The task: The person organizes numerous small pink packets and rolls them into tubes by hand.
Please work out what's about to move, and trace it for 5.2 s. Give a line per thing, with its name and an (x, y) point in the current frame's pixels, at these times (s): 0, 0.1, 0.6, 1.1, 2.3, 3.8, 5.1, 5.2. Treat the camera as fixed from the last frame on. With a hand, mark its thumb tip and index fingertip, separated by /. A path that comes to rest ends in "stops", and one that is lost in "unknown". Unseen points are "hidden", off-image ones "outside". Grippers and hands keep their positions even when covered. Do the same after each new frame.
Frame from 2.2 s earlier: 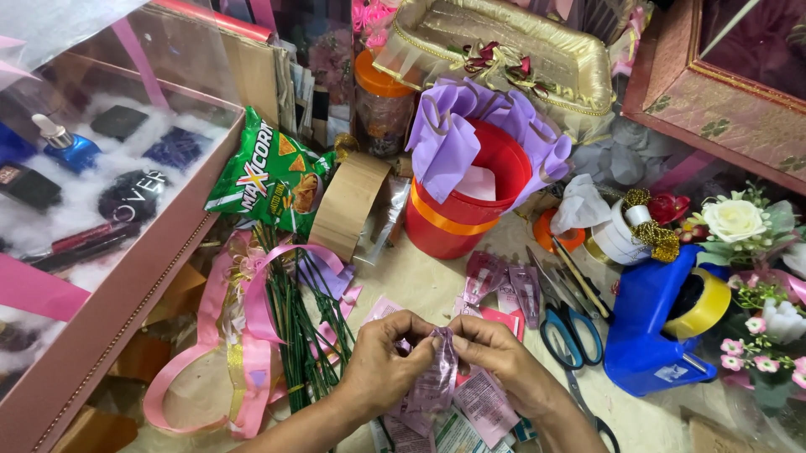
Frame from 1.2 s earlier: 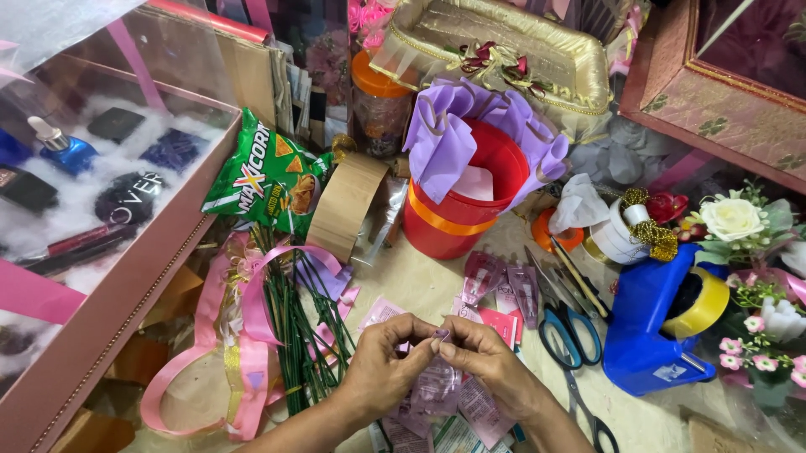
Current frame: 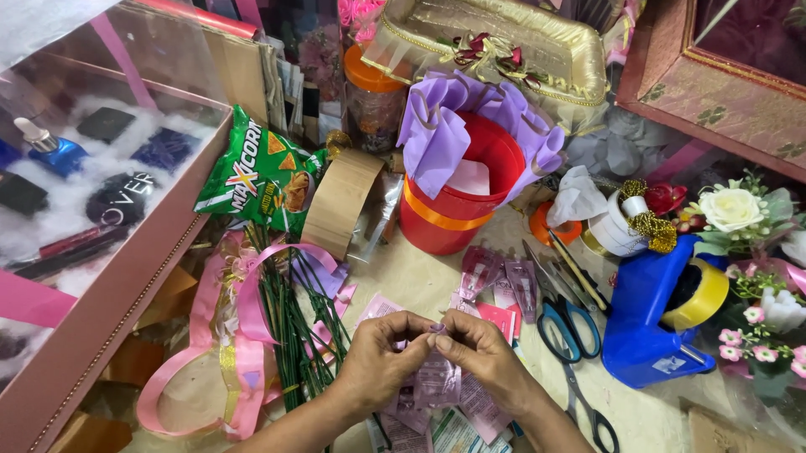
shiny mauve-pink sachet: (436, 371) (433, 372) (426, 360) (421, 359) (441, 371) (432, 352) (444, 382) (444, 381)
left hand: (436, 337)/(441, 334) (433, 337)/(439, 333) (421, 328)/(425, 329) (423, 321)/(425, 326) (436, 333)/(433, 342) (430, 321)/(432, 328) (448, 354)/(447, 359) (449, 353)/(448, 359)
right hand: (434, 338)/(440, 353) (432, 338)/(431, 350) (509, 290)/(490, 300) (482, 295)/(470, 281) (439, 325)/(450, 345) (448, 336)/(448, 355) (696, 322)/(678, 346) (684, 323)/(669, 333)

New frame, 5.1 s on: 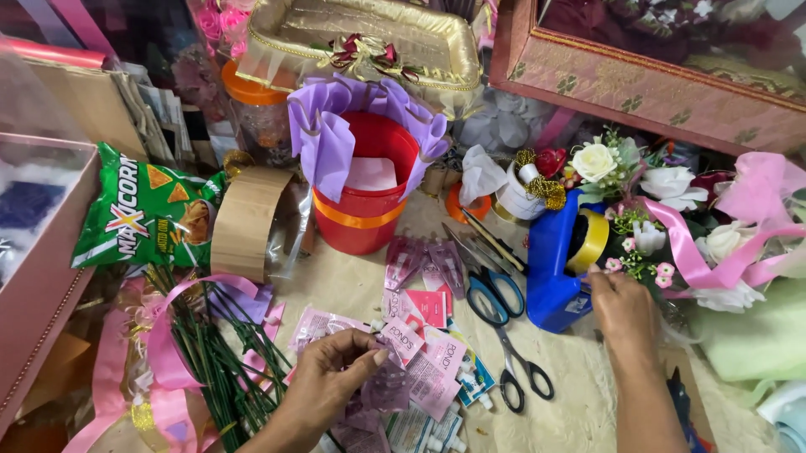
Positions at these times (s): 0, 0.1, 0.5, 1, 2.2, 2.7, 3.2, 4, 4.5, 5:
shiny mauve-pink sachet: (387, 381) (386, 380) (387, 383) (389, 388) (387, 387) (387, 385) (387, 384) (385, 378) (374, 367) (365, 363)
left hand: (386, 353)/(386, 359) (387, 352)/(387, 358) (387, 356)/(390, 362) (392, 361)/(389, 369) (391, 360)/(392, 366) (390, 359)/(391, 365) (392, 360)/(391, 367) (389, 349)/(385, 357) (374, 332)/(367, 339) (372, 335)/(370, 339)
right hand: (594, 268)/(586, 292) (586, 271)/(577, 282) (602, 270)/(599, 280) (604, 292)/(598, 302) (586, 303)/(582, 316) (584, 299)/(582, 330) (586, 301)/(583, 324) (583, 315)/(582, 334) (415, 349)/(416, 356) (380, 331)/(376, 347)

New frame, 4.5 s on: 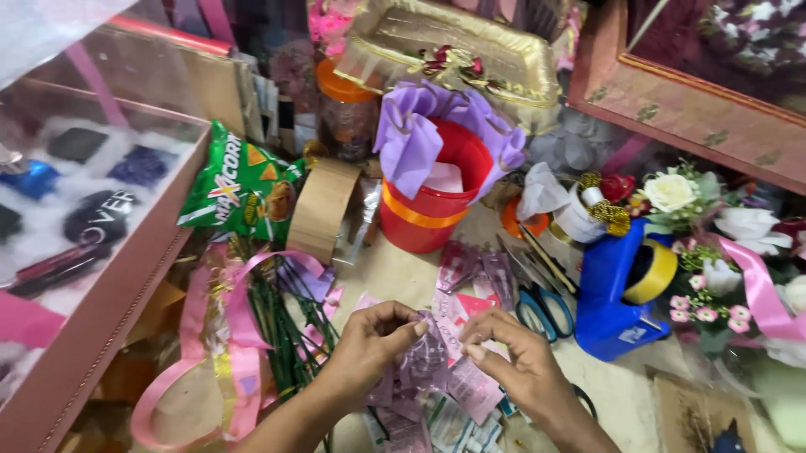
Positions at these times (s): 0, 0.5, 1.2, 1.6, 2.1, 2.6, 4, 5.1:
shiny mauve-pink sachet: (423, 357) (416, 352) (424, 354) (409, 323) (405, 317) (407, 319) (416, 345) (410, 348)
left hand: (426, 324)/(419, 330) (426, 326)/(424, 330) (424, 334)/(424, 333) (423, 347)/(429, 336) (426, 345)/(430, 341) (423, 341)/(429, 339) (413, 324)/(412, 322) (402, 327)/(418, 313)
right hand: (469, 345)/(468, 353) (438, 323)/(432, 337) (452, 336)/(469, 366) (451, 340)/(481, 370) (448, 341)/(476, 369) (443, 339)/(471, 364) (430, 337)/(437, 357) (424, 324)/(424, 338)

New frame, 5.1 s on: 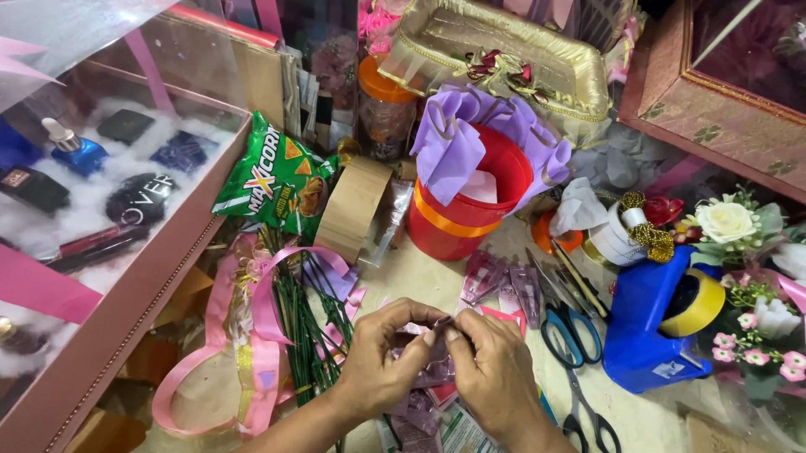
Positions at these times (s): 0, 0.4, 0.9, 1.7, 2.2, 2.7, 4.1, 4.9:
shiny mauve-pink sachet: (436, 355) (429, 354) (451, 346) (454, 346) (443, 339) (425, 337) (431, 370) hidden
left hand: (431, 332)/(447, 319) (435, 319)/(435, 323) (446, 326)/(455, 309) (448, 322)/(421, 354) (440, 317)/(427, 345) (427, 303)/(431, 315) (439, 326)/(436, 306) (429, 320)/(434, 314)
right hand: (451, 331)/(450, 345) (442, 334)/(462, 352) (456, 328)/(448, 338) (466, 324)/(491, 355) (464, 324)/(477, 350) (467, 325)/(458, 309) (441, 334)/(436, 343) (512, 289)/(510, 290)

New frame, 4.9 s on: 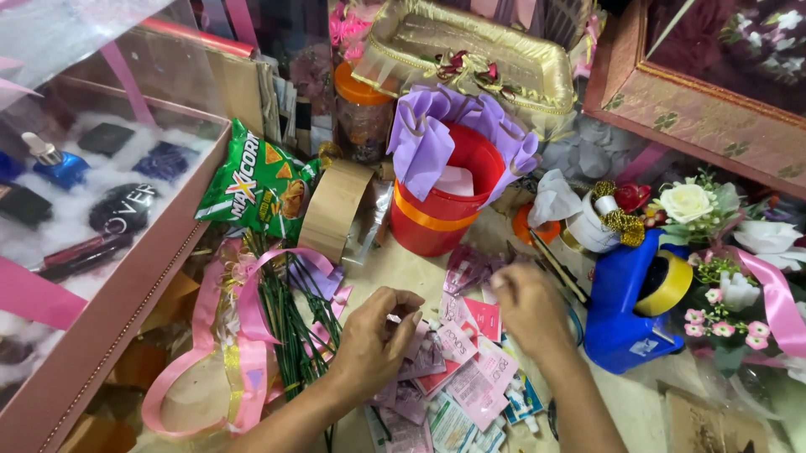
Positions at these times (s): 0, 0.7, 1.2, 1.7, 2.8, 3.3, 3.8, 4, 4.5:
light pink Pond's sachet with red end: (471, 316) (463, 324) (437, 306) (447, 340) (430, 344) (440, 339) (432, 332) (423, 342) (421, 336)
left hand: (414, 314)/(419, 309) (432, 320)/(421, 288) (423, 307)/(427, 304) (434, 342)/(438, 309) (428, 318)/(432, 317) (438, 327)/(444, 328) (427, 319)/(435, 320) stops
right hand: (494, 282)/(494, 283) (481, 311)/(481, 319) (468, 310)/(458, 310) (476, 308)/(454, 274) (445, 314)/(455, 336) (453, 308)/(458, 330) (452, 309)/(447, 325) (435, 321)/(443, 341) (441, 313)/(442, 328)

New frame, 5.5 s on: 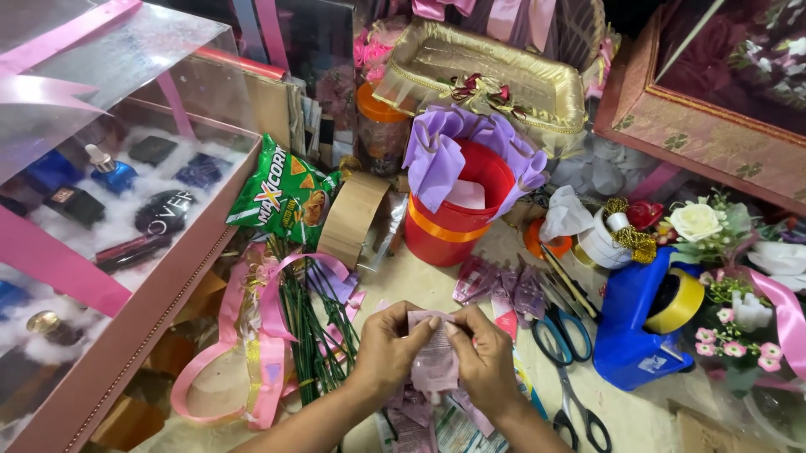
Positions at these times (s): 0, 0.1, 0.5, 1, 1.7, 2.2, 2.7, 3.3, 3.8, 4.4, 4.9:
light pink Pond's sachet with red end: (433, 352) (440, 356) (449, 354) (448, 357) (448, 361) (446, 356) (447, 357) (439, 361) (442, 362) (450, 362) (442, 351)
left hand: (438, 320)/(434, 327) (445, 324)/(444, 327) (461, 332)/(457, 328) (450, 327)/(450, 333) (446, 331)/(450, 345) (452, 331)/(452, 335) (455, 337)/(454, 339) (450, 331)/(444, 343) (453, 334)/(457, 328) (453, 333)/(458, 336) (444, 326)/(446, 322)
right hand: (450, 327)/(445, 336) (457, 331)/(454, 340) (469, 345)/(459, 352) (460, 347)/(463, 333) (462, 351)/(455, 323) (462, 346)/(454, 318) (466, 341)/(463, 359) (455, 347)/(456, 365) (457, 343)/(453, 352) (463, 334)/(459, 348) (457, 329)/(461, 342)

